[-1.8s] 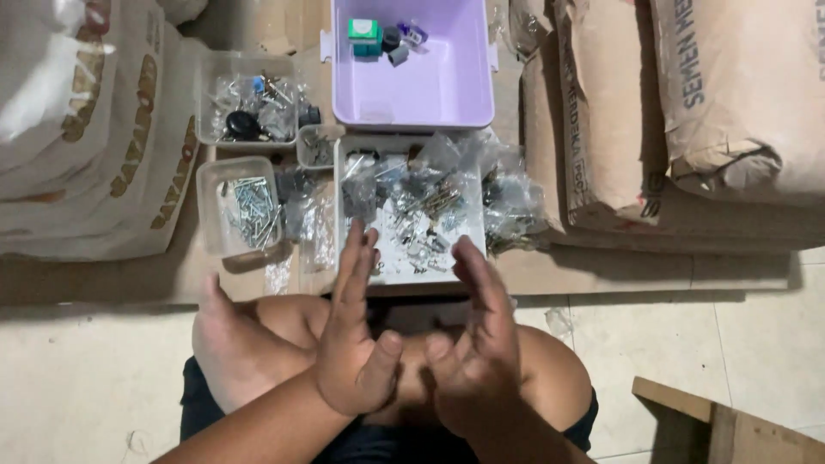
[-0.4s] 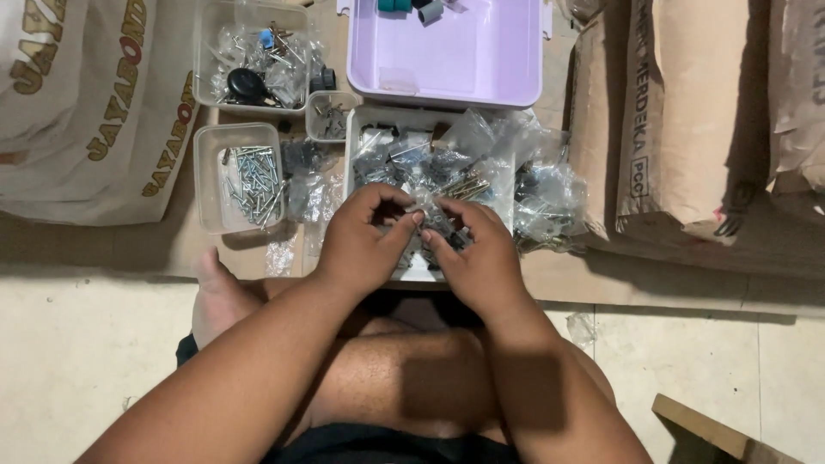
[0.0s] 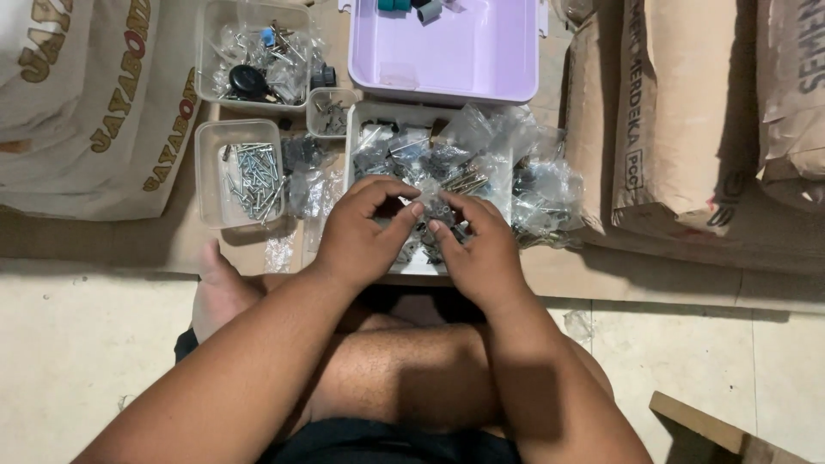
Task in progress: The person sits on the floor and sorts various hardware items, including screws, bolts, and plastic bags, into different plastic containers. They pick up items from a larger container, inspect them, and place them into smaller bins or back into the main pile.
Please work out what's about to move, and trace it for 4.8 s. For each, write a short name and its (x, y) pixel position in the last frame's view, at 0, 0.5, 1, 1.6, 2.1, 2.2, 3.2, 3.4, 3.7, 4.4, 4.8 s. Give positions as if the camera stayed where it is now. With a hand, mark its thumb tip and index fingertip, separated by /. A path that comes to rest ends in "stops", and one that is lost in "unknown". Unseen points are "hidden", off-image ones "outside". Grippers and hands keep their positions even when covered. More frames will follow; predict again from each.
small clear bag of gray wall plugs: (433, 217) (434, 221) (432, 215) (432, 224) (435, 230) (437, 229) (443, 213) (457, 206) (431, 204) (447, 198) (446, 196)
left hand: (414, 207)/(414, 194) (422, 221)/(423, 204) (421, 216)/(422, 203) (421, 220)/(421, 204) (427, 230)/(429, 215) (424, 236)/(427, 210) (416, 238)/(416, 206) (347, 173)/(342, 153) (361, 199)/(362, 176) (372, 205)/(366, 202) (367, 171)/(348, 131)
right hand: (435, 225)/(442, 194) (441, 222)/(443, 199) (440, 223)/(443, 204) (435, 226)/(440, 209) (438, 227)/(446, 216) (442, 226)/(446, 215) (452, 213)/(457, 209) (468, 200)/(471, 202) (446, 206)/(447, 202) (462, 202)/(463, 196) (462, 205)/(463, 198)

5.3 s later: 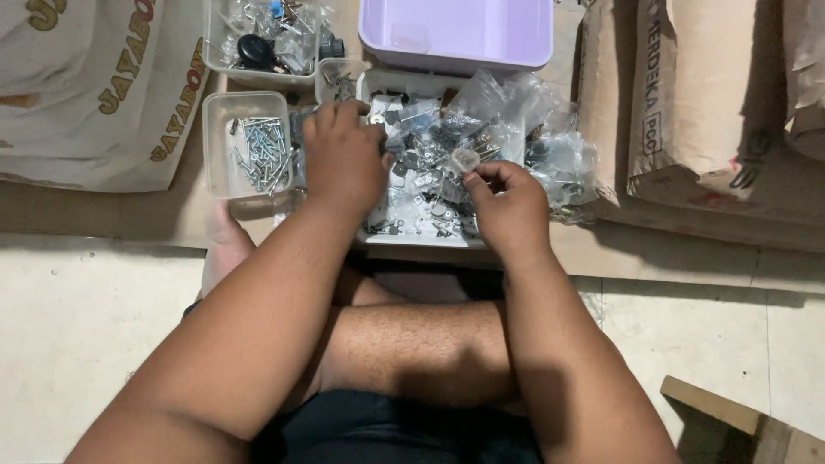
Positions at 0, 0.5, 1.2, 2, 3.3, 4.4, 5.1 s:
small clear bag of gray wall plugs: (456, 177) (458, 180) (455, 185) (451, 205) (444, 182) stops
gray plastic wall plug: hidden hidden hidden hidden (437, 192) (445, 191) (457, 204)
left hand: (385, 157)/(377, 142) (374, 154)/(362, 122) (351, 190)/(352, 181) (380, 213)/(375, 172) (422, 201)/(419, 194) (433, 186)/(443, 175) (444, 201)/(456, 182)
right hand: (474, 180)/(475, 174) (476, 183)/(476, 177) (477, 181)/(476, 175) (470, 189)/(472, 183) (450, 197)/(447, 186) (448, 205)/(459, 193) (457, 220)/(470, 209)

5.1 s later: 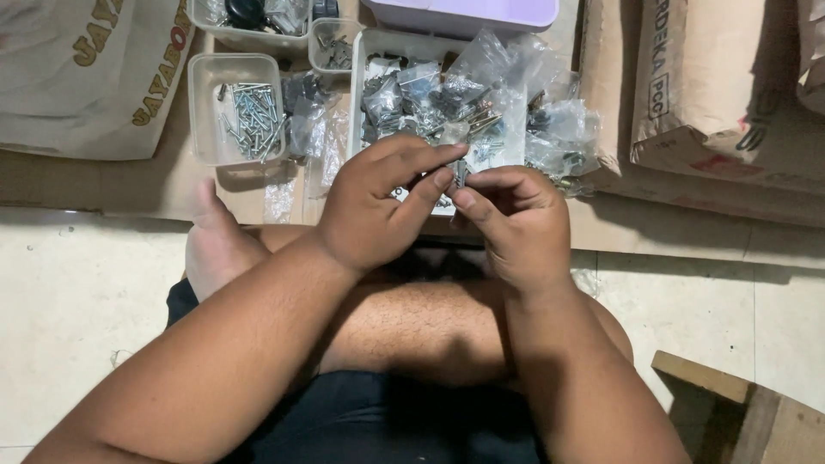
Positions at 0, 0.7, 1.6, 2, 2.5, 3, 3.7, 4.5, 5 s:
small clear bag of gray wall plugs: (451, 137) (451, 137) (451, 137) (451, 137) (451, 137) (451, 137) (462, 158) stops
gray plastic wall plug: (460, 173) (474, 206) (470, 212) (470, 209) (470, 203) (466, 178) (501, 148) (475, 158) (471, 157)
left hand: (447, 167)/(461, 146) (463, 209)/(472, 177) (461, 212)/(473, 183) (461, 209)/(473, 178) (465, 210)/(471, 174) (452, 189)/(453, 161) (442, 179)/(434, 155) (443, 175)/(451, 149) (442, 169)/(449, 147)
right hand: (459, 191)/(473, 180) (477, 243)/(489, 222) (474, 245)/(486, 226) (475, 241)/(486, 220) (477, 239)/(485, 214) (487, 203)/(493, 170) (499, 156)/(508, 132) (487, 162)/(502, 151) (486, 161)/(506, 160)

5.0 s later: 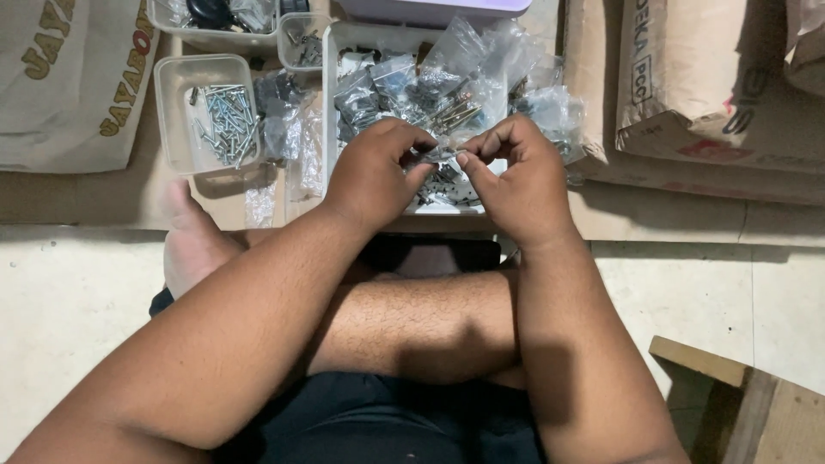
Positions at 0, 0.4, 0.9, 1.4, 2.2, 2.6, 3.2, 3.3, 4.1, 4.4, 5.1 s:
gray plastic wall plug: hidden hidden hidden hidden (435, 159) (449, 153) (510, 206) (526, 226) (548, 227) (559, 240) (559, 242)
left hand: (422, 168)/(427, 145) (418, 180)/(415, 156) (343, 117)/(327, 84) (356, 116)/(358, 107) (384, 116)/(391, 100) (381, 120)/(386, 101) (482, 218)/(492, 184) (500, 242)/(515, 207) (529, 230)/(542, 208) (541, 244)/(556, 223) (541, 242)/(553, 230)
right hand: (465, 158)/(486, 156) (469, 163)/(465, 152) (453, 162)/(453, 143) (456, 152)/(463, 130) (451, 166)/(449, 152) (459, 164)/(465, 148) (511, 233)/(538, 228) (524, 249)/(558, 256) (551, 264)/(589, 233) (557, 273)/(612, 258) (547, 272)/(600, 267)

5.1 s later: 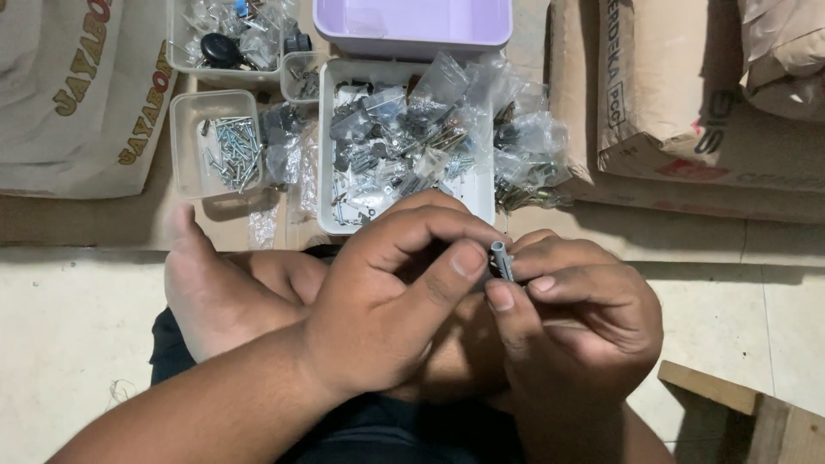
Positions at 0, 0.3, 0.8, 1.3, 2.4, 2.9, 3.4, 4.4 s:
small clear bag of gray wall plugs: (420, 174) (420, 174) (420, 174) (420, 174) (420, 174) (420, 174) (404, 176) (405, 198)
gray plastic wall plug: (501, 262) (503, 262) (501, 263) (494, 265) (463, 209) hidden hidden hidden
left hand: (475, 261)/(492, 250) (483, 267)/(495, 254) (482, 270)/(489, 261) (471, 267)/(486, 262) (447, 221)/(454, 211) (354, 164)/(349, 168) (399, 189)/(392, 163) (371, 191)/(368, 178)
right hand: (499, 291)/(545, 287) (491, 296)/(535, 289) (487, 296)/(522, 262) (481, 299)/(513, 266) (483, 248)/(484, 196) (435, 176)/(438, 151) (422, 170)/(426, 156) (408, 216)/(406, 191)

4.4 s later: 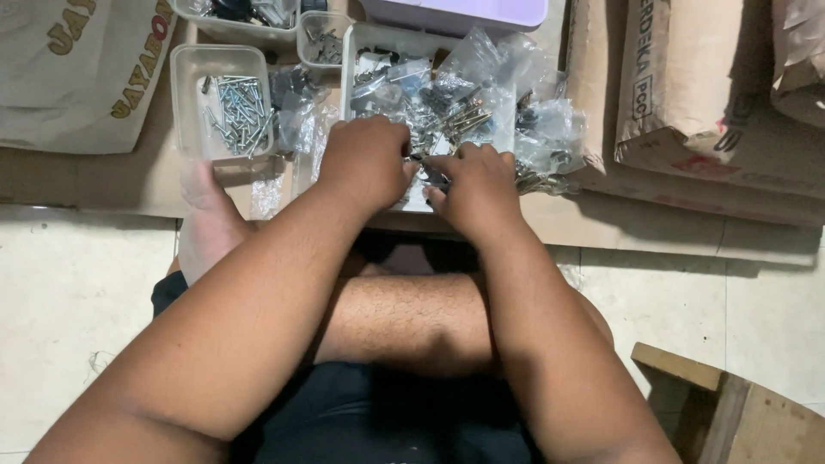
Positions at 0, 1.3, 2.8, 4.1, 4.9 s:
left hand: (405, 164)/(399, 151) (411, 175)/(413, 173) (388, 133)/(381, 108) (429, 140)/(427, 120) (457, 158)/(461, 131)
right hand: (434, 193)/(433, 167) (472, 194)/(468, 181) (482, 164)/(482, 146) (485, 124)/(498, 106) (479, 134)/(486, 123)

